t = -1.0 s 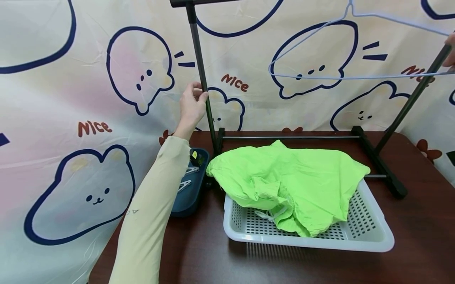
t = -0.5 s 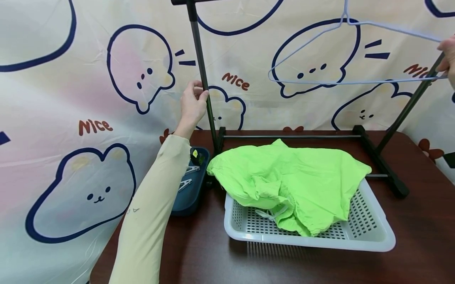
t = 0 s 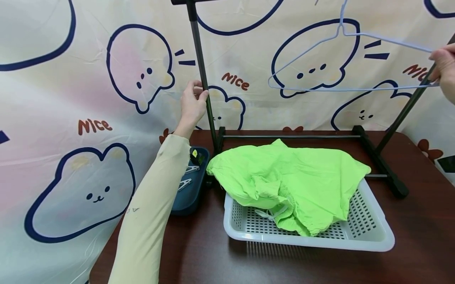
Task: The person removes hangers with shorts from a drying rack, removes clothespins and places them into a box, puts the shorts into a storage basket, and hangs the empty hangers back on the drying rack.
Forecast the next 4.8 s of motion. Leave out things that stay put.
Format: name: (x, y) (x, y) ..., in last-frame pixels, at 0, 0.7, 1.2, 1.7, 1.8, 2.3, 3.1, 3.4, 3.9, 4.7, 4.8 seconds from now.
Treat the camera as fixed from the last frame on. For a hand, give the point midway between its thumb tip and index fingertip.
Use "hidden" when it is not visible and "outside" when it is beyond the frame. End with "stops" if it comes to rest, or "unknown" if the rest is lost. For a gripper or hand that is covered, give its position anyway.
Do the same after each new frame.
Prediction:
light blue wire hanger: (343, 62) (337, 66) (334, 68) (335, 67) (333, 68) (325, 67) stops
left hand: (201, 88) (201, 88) (200, 88) (197, 91) (196, 93) (197, 104) (215, 134) (219, 140) (225, 147) (228, 157) (228, 157)
right hand: (427, 52) (407, 71) (403, 76) (406, 77) (407, 78) (404, 88) (375, 120) (355, 127) (336, 140) (329, 153) (329, 153)

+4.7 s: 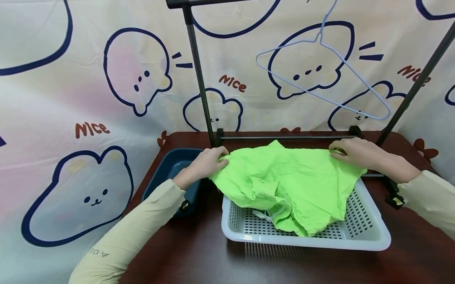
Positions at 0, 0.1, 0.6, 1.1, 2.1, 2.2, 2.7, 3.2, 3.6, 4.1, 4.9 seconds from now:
neon green shorts: (289, 183) (290, 183) (290, 183) (291, 181) (294, 181) (295, 181) (297, 182) (304, 187) (306, 191) (300, 198) hidden
left hand: (225, 158) (225, 159) (225, 158) (226, 150) (247, 143) (249, 143) (257, 144) (273, 153) (278, 170) (278, 197) unknown
right hand: (325, 153) (326, 153) (330, 153) (332, 148) (328, 149) (328, 150) (326, 148) (331, 154) (335, 162) (326, 182) unknown

